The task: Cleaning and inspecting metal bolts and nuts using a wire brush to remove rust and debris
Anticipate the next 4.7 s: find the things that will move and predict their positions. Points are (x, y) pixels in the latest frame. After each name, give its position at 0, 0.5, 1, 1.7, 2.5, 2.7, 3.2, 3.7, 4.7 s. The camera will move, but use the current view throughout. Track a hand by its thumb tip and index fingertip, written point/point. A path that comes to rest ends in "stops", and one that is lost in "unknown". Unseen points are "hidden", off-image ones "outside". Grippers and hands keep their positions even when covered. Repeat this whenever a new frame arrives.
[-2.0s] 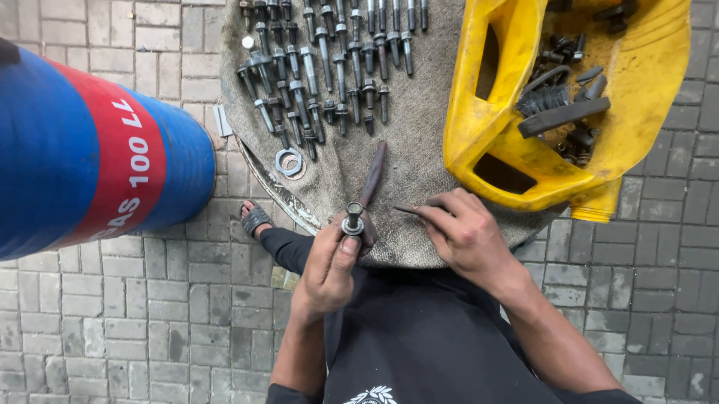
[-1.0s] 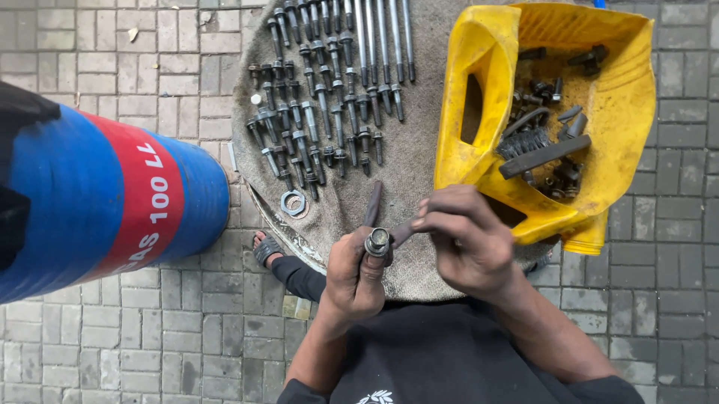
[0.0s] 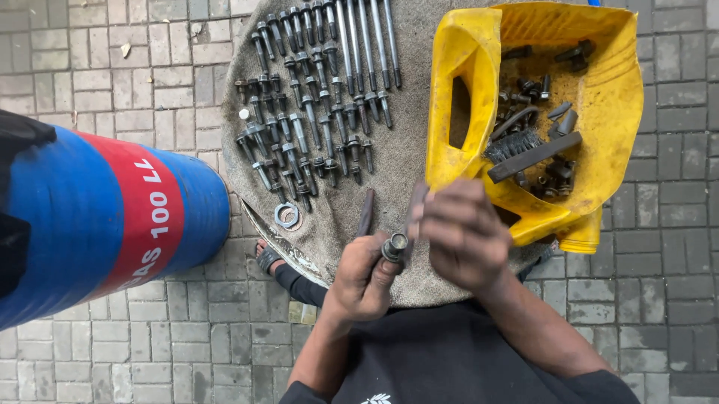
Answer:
metal bolt with washer: (394, 247) (395, 241) (397, 246) (398, 229) (410, 235) (412, 239) (407, 240) (418, 237) (418, 236)
rolled sandpaper strip: (415, 219) (424, 237) (417, 204) (447, 198) (433, 219) (423, 231) (422, 232) (428, 216) (428, 237)
left hand: (388, 258)/(406, 269) (386, 246)/(400, 260) (405, 255)/(406, 261) (396, 236)/(421, 240) (406, 250)/(429, 249) (420, 247)/(429, 236) (416, 247)/(423, 246) (415, 243)/(434, 253) (419, 250)/(434, 240)
right hand: (426, 229)/(407, 235) (429, 245)/(420, 258) (425, 209)/(418, 210) (455, 202)/(459, 176) (449, 238)/(448, 232) (433, 266)/(432, 258) (430, 265)/(423, 258) (443, 242)/(435, 244) (442, 285)/(431, 270)

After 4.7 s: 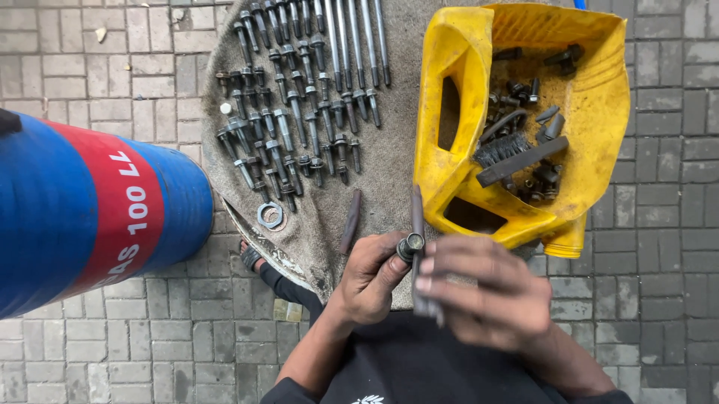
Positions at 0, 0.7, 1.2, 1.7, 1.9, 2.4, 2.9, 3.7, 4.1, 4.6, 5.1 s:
metal bolt with washer: (409, 247) (414, 257) (409, 247) (394, 220) (400, 226) (403, 229) (402, 228) (403, 231) (401, 237) (400, 247) (385, 263)
rolled sandpaper strip: (419, 249) (425, 261) (424, 231) (435, 214) (414, 236) (412, 222) (417, 247) (413, 241) (415, 234) (418, 246) (431, 228)
left hand: (410, 261)/(425, 250) (417, 272)/(421, 280) (401, 253)/(417, 277) (383, 224)/(405, 255) (390, 232)/(411, 262) (402, 243)/(418, 256) (404, 243)/(413, 261) (414, 249)/(401, 254) (410, 248)/(401, 239) (410, 252)/(401, 245) (397, 265)/(406, 251)
right hand: (433, 298)/(422, 285) (438, 309)/(426, 295) (437, 246)/(425, 250) (436, 218)/(446, 209) (417, 237)/(418, 234) (419, 254)/(432, 243) (420, 255)/(417, 254) (413, 267)/(423, 255) (420, 272)/(429, 267) (422, 277)/(438, 263) (440, 267)/(461, 248)

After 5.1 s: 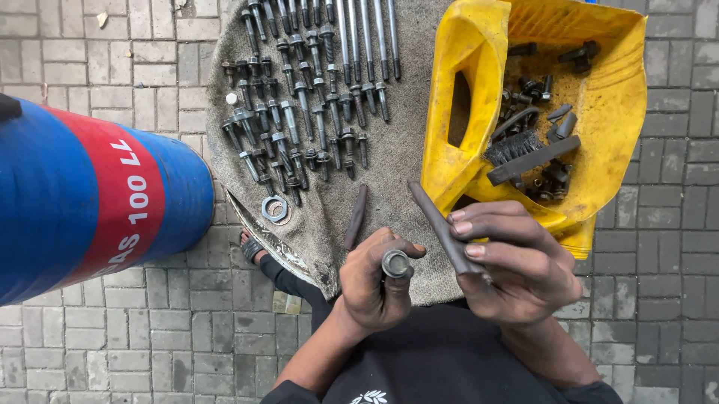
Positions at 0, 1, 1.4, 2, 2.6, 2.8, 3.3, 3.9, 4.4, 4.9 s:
metal bolt with washer: (395, 264) (411, 261) (413, 259) (418, 258) (409, 261) (409, 260) (411, 254) (422, 260) (427, 270) (419, 273)
rolled sandpaper strip: (445, 230) (424, 282) (424, 262) (428, 238) (422, 274) (425, 283) (428, 291) (438, 262) (445, 294) (460, 266)
left hand: (408, 266)/(417, 251) (420, 268)/(422, 274) (420, 269)/(425, 269) (427, 267)/(432, 259) (421, 272)/(420, 276) (421, 270)/(421, 276) (423, 269)/(416, 281) (435, 277)/(425, 284) (441, 285)/(439, 287) (433, 284)/(435, 286)
right hand: (454, 270)/(476, 251) (438, 342)/(436, 332) (437, 310)/(437, 302) (443, 268)/(441, 267) (427, 319)/(433, 316) (435, 339)/(434, 331) (449, 351)/(432, 340) (447, 313)/(445, 306) (460, 353)/(455, 347) (478, 299)/(486, 289)

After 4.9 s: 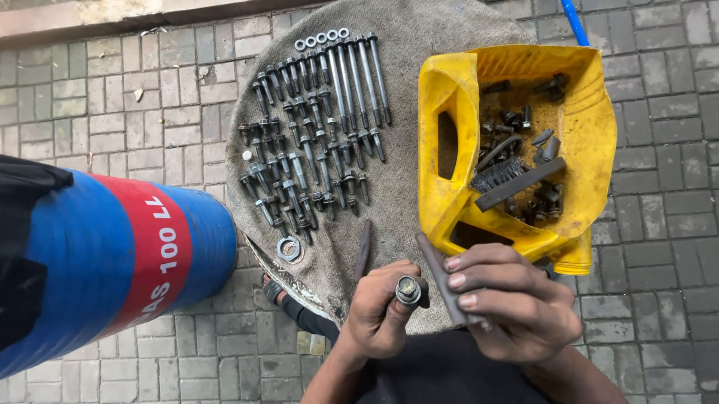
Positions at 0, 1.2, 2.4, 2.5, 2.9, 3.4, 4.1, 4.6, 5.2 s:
metal bolt with washer: (408, 291) (406, 286) (422, 283) (426, 284) (431, 285) (435, 286) (413, 290) (320, 302) (330, 311)
rolled sandpaper strip: (442, 281) (466, 286) (446, 284) (445, 280) (454, 284) (452, 277) (444, 270) (401, 221) (401, 221)
left hand: (418, 297)/(426, 303) (411, 291)/(433, 279) (420, 282)/(438, 241) (427, 280)/(439, 244) (444, 284)/(451, 245) (435, 282)/(451, 249) (410, 292)/(423, 257) (332, 308)/(323, 291) (329, 315)/(337, 308)
right hand: (460, 310)/(465, 299) (464, 284)/(467, 267) (441, 286)/(443, 284) (439, 282)/(446, 280) (449, 288)/(455, 285) (448, 277)/(452, 275) (438, 268)/(441, 264) (363, 290)/(366, 275) (356, 306)/(349, 300)

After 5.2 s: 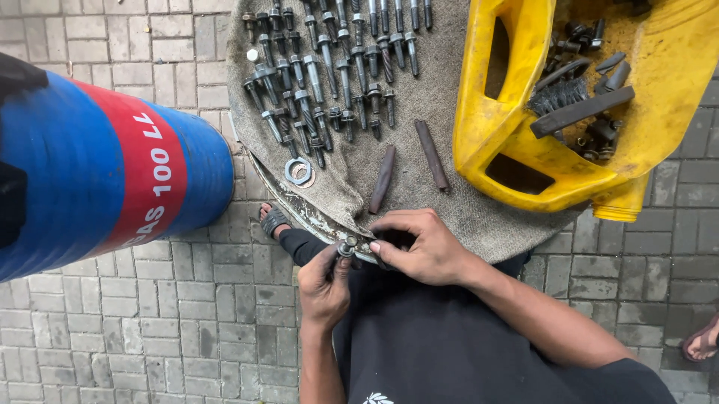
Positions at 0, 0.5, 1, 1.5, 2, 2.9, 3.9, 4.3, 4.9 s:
metal bolt with washer: (346, 248) (364, 247) (368, 250) (374, 246) (384, 255) (376, 259) (373, 266) (381, 272) (357, 271)
left hand: (345, 253)/(354, 245) (357, 252)/(376, 249) (358, 259)/(375, 250) (361, 253)/(381, 258) (375, 259)/(369, 277) (361, 266)/(374, 267) (369, 276)/(356, 282) (370, 282)/(355, 288) (346, 280)/(363, 267)
right hand: (377, 244)/(369, 237) (379, 244)/(372, 243) (386, 251)/(379, 245) (388, 243)/(386, 238) (389, 243)/(392, 243) (381, 249)/(377, 248) (372, 249)/(373, 248) (364, 260)/(368, 255) (385, 269)/(376, 258)

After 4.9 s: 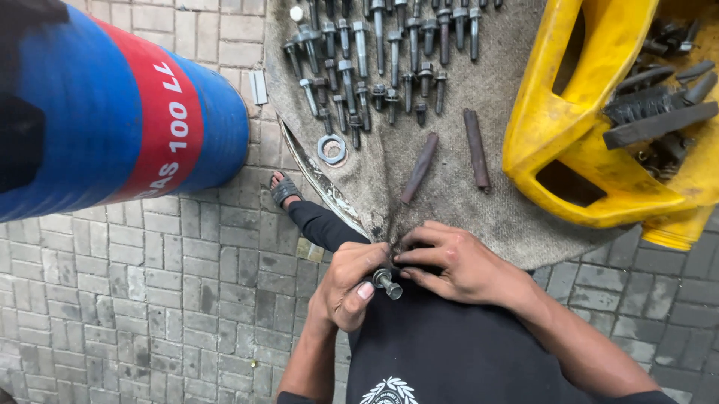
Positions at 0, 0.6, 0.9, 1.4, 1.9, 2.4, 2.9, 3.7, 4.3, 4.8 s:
metal bolt with washer: (384, 281) (419, 247) (443, 228) (455, 226) (440, 232) (432, 172) (551, 225) (549, 232) (533, 260) (519, 283)
wire brush: (658, 121) (658, 121) (658, 121) (658, 121) (658, 121) (712, 144) outside (628, 147) (614, 341) (612, 185)
left hand: (373, 291)/(390, 276) (408, 248)/(418, 242) (440, 240)/(438, 226) (457, 242)/(452, 213) (464, 234)/(455, 224) (445, 198)/(448, 202) (547, 259)/(553, 277) (559, 272)/(558, 286) (604, 335)/(625, 322) (526, 327)/(536, 318)
right hand: (408, 275)/(400, 262) (444, 272)/(445, 239) (460, 246)/(465, 218) (472, 240)/(479, 222) (498, 248)/(481, 218) outside outside outside outside/(667, 295) outside/(699, 165)

